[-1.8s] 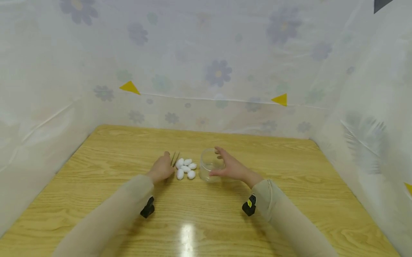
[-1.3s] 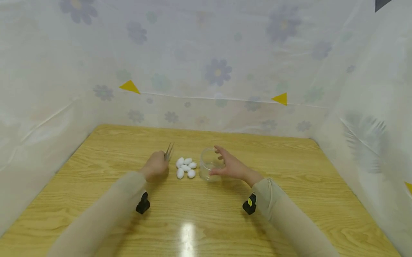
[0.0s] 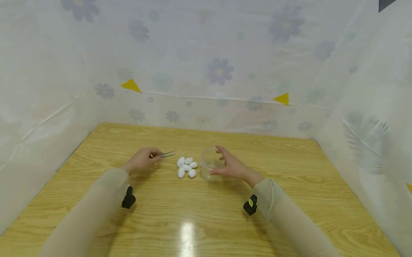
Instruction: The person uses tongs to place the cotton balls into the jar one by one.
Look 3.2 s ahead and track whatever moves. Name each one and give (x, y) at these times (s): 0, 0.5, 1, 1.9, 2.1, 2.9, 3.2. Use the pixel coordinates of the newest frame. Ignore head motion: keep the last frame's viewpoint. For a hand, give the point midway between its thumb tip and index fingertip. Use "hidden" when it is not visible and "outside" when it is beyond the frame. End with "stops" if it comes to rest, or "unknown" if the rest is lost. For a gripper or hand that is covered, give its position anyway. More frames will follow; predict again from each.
metal tweezers: (164, 155) (167, 160) (169, 162) (167, 162) (166, 161) (165, 156) (167, 153)
white cotton ball: (181, 162) (181, 162) (181, 162) (179, 161) (179, 160) (178, 154) (180, 151)

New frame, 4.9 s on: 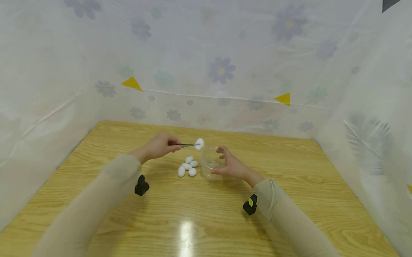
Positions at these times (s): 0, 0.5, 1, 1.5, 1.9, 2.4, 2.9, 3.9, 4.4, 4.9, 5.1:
metal tweezers: (186, 145) (192, 146) (194, 147) (198, 149) (201, 151) (202, 152) (203, 151) (185, 150) (178, 155) (178, 160) (177, 159)
white cotton ball: (200, 143) (206, 144) (207, 147) (211, 149) (214, 151) (215, 152) (206, 173) stops
left hand: (183, 149) (189, 149) (191, 151) (194, 153) (198, 154) (199, 154) (200, 154) (183, 154) (177, 159) (177, 163) (176, 163)

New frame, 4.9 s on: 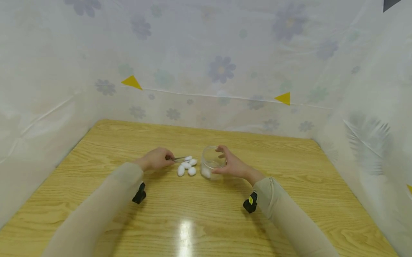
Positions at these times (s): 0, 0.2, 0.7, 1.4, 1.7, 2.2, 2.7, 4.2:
metal tweezers: (178, 159) (177, 158) (175, 159) (174, 155) (173, 153) (175, 149) (177, 145) (194, 145)
white cotton ball: (188, 158) (187, 158) (186, 158) (185, 154) (185, 152) (187, 148) (190, 144) (207, 145)
left hand: (177, 162) (175, 162) (174, 163) (172, 158) (171, 156) (173, 153) (174, 151) (191, 150)

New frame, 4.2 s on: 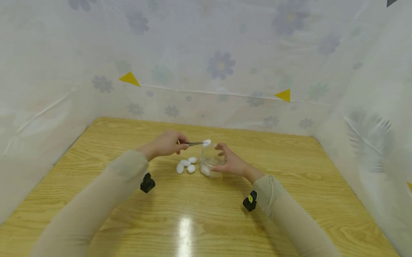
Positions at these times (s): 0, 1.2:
metal tweezers: (194, 143) (200, 149)
white cotton ball: (207, 143) (213, 148)
left hand: (191, 148) (198, 153)

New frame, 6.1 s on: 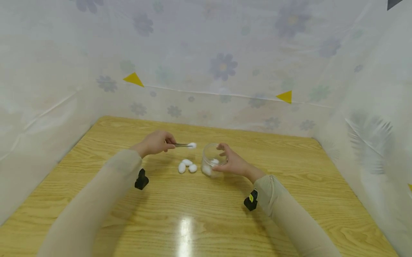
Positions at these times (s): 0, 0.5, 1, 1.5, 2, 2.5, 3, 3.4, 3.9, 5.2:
metal tweezers: (180, 145) (183, 141) (191, 140) (197, 141) (200, 144) (201, 146) (202, 146) (203, 149) (202, 146) (179, 155)
white cotton ball: (192, 145) (195, 142) (204, 140) (210, 141) (213, 144) (213, 146) (214, 147) (215, 151) (207, 161) (207, 161)
left hand: (177, 147) (179, 144) (188, 141) (194, 142) (197, 145) (198, 147) (199, 148) (200, 150) (199, 147) (176, 156)

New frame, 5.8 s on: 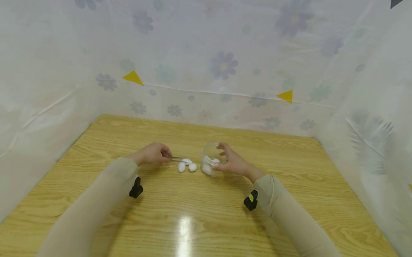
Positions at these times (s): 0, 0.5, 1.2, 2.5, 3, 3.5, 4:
metal tweezers: (176, 159) (177, 159) (177, 155) (176, 148) (175, 146) (178, 144) (183, 142)
white cotton ball: (187, 161) (187, 162) (188, 156) (187, 148) (187, 146) (191, 144) (195, 142)
white cotton ball: (182, 167) (182, 167) (183, 163) (186, 159) stops
left hand: (172, 160) (174, 161) (174, 157) (172, 151) (171, 148) (175, 146) (179, 144)

